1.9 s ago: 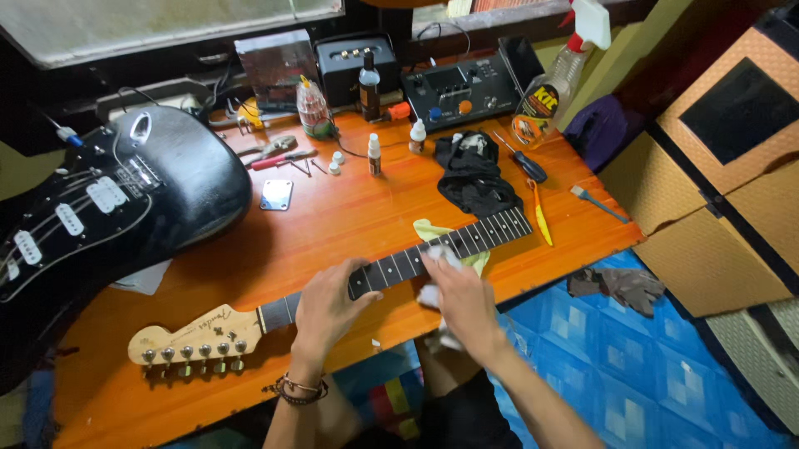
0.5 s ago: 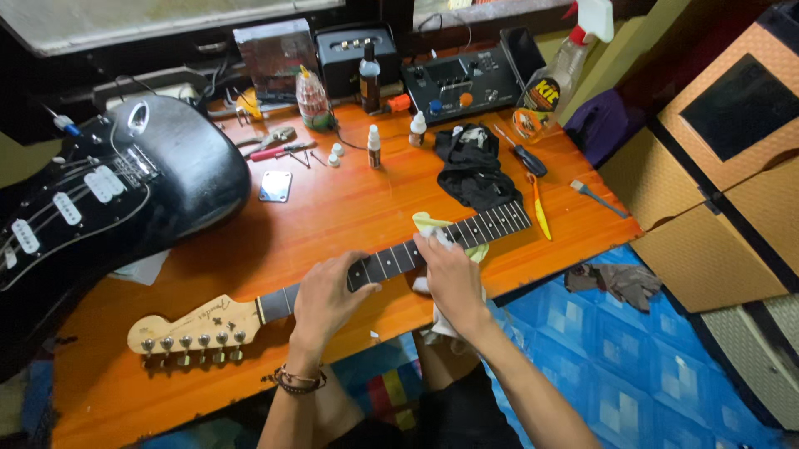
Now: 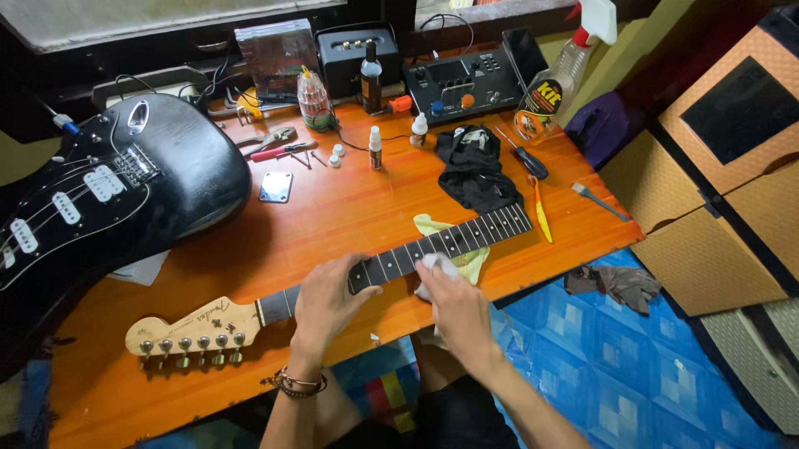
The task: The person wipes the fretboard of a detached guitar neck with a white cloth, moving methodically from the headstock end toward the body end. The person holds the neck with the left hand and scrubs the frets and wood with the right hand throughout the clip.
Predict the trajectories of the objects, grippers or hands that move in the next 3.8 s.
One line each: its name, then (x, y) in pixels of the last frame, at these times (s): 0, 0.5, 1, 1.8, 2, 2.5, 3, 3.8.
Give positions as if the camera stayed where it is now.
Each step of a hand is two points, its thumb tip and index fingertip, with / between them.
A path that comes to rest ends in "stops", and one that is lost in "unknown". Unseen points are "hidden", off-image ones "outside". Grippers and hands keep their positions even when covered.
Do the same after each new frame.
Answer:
guitar neck with dark fretboard: (333, 283) (334, 284) (332, 281) (330, 285) (327, 286) (327, 275) (319, 275) (316, 276)
white cloth: (438, 282) (452, 294) (435, 296) (440, 293) (440, 296) (427, 297) (428, 299) (421, 294)
left hand: (375, 293)/(366, 259) (376, 295)/(366, 261) (383, 282)/(367, 256) (379, 287)/(360, 263) (378, 291)/(362, 262) (369, 276)/(353, 251) (364, 279)/(358, 253) (360, 274)/(354, 253)
right hand: (439, 293)/(415, 269) (427, 298)/(405, 285) (443, 312)/(422, 283) (422, 307)/(402, 276) (425, 311)/(400, 280) (416, 316)/(391, 287) (403, 308)/(380, 279) (400, 308)/(374, 268)

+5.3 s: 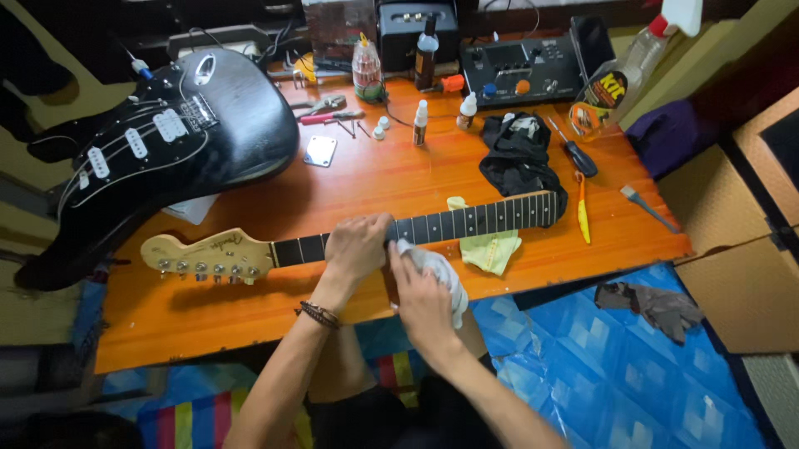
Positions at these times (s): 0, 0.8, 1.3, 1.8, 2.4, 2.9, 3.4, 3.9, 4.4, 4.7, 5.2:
white cloth: (441, 277) (431, 267) (433, 264) (435, 271) (432, 261) (427, 272) (422, 265) (414, 276) (416, 268) (423, 265) (417, 275)
left hand: (387, 241)/(383, 228) (379, 240)/(381, 228) (376, 240)/(383, 227) (381, 245)/(384, 228) (386, 241)/(380, 226) (327, 255)/(330, 233) (298, 261)/(294, 244) (300, 263)/(294, 248) (299, 261)/(295, 246) (291, 261)/(294, 246) (290, 261)/(291, 248)
right hand: (396, 308)/(391, 244) (397, 273)/(387, 227) (400, 261)/(386, 225) (405, 277)/(392, 236) (405, 254)/(388, 208) (417, 249)/(388, 214) (397, 274)/(367, 234) (386, 288)/(361, 249) (384, 275)/(362, 231) (390, 265)/(370, 227) (385, 285)/(358, 248)

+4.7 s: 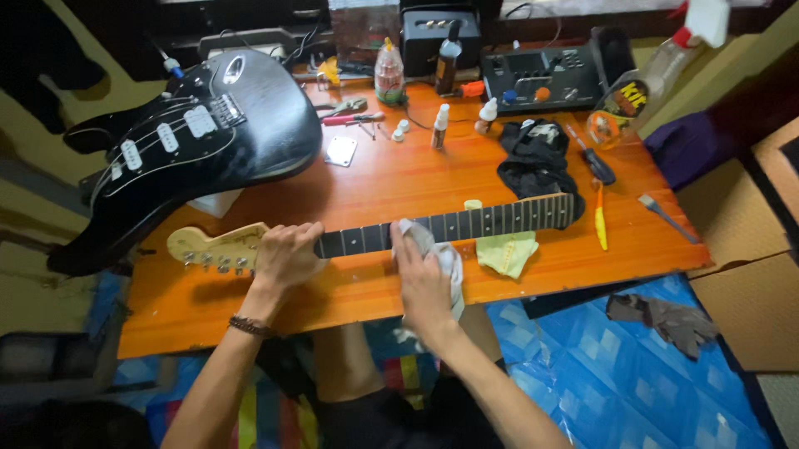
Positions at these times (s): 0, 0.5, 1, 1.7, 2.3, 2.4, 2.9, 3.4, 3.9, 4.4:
white cloth: (443, 264) (437, 273) (424, 267) (489, 267) (514, 256) (514, 262) (505, 254) (505, 257) (478, 269) (495, 265)
right hand: (410, 264)/(393, 225) (405, 283)/(380, 245) (384, 271)/(366, 234) (457, 265)/(453, 229) (494, 256)/(481, 207) (495, 274)/(485, 225) (488, 252)/(473, 208) (478, 263)/(454, 229) (447, 282)/(422, 241) (474, 279)/(448, 239)

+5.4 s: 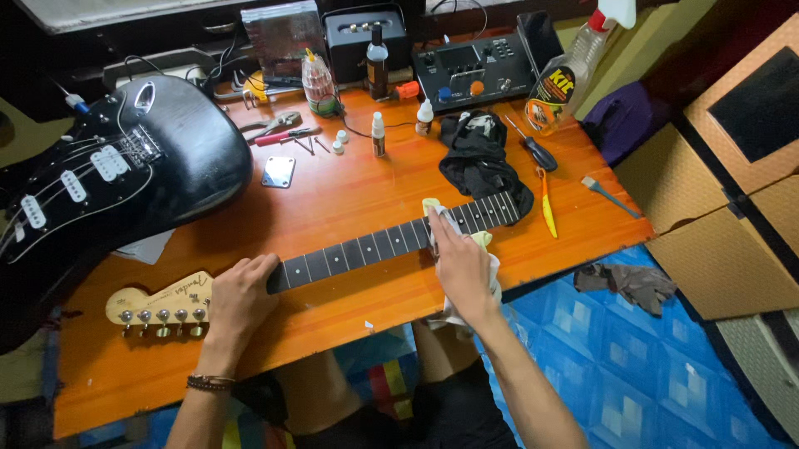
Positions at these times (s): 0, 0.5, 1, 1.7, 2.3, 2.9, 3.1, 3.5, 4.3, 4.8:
white cloth: (467, 259) (457, 261) (442, 264) (442, 267) (457, 259) (455, 260) (459, 259) (456, 262) stops
right hand: (449, 253)/(426, 207) (457, 263)/(432, 235) (419, 270)/(391, 235) (430, 285)/(414, 239) (438, 268)/(416, 225) (430, 264)/(409, 222) (433, 257)/(415, 218) (433, 261)/(410, 223) (432, 269)/(416, 224) (429, 283)/(408, 243)

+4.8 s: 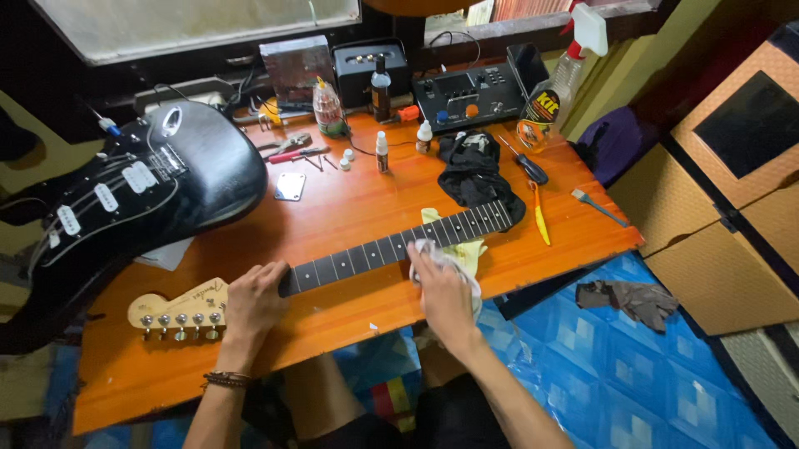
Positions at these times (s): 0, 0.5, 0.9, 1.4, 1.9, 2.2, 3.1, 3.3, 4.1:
white cloth: (453, 272) (448, 266) (455, 265) (459, 262) (474, 261) (471, 262) (461, 261) (459, 267) (469, 264)
right hand: (431, 287)/(410, 249) (423, 264)/(403, 230) (442, 259)/(425, 220) (454, 277)/(441, 235) (465, 251)/(444, 214) (457, 250)/(436, 218) (445, 253)/(425, 215) (455, 271)/(438, 232) (460, 256)/(443, 216)

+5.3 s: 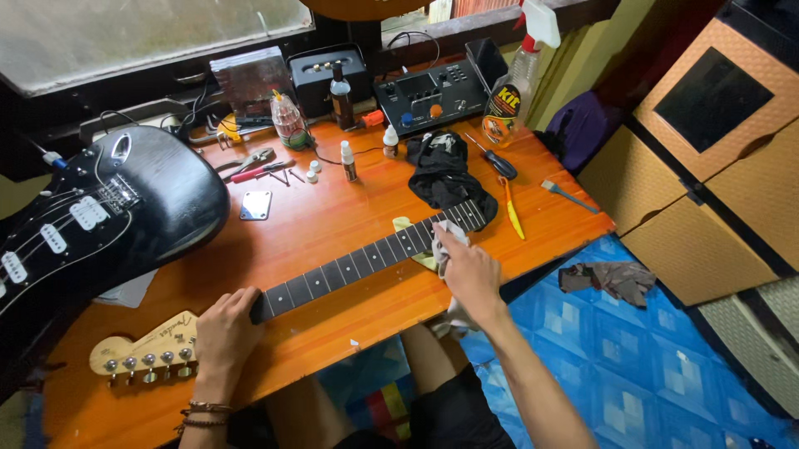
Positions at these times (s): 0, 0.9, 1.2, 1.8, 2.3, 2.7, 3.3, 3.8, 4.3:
right hand: (462, 257)/(438, 224) (445, 267)/(429, 228) (446, 265)/(432, 224) (454, 248)/(425, 216) (455, 274)/(435, 239) (454, 276)/(433, 239) (441, 265)/(417, 233) (438, 274)/(415, 235) (436, 257)/(411, 219)

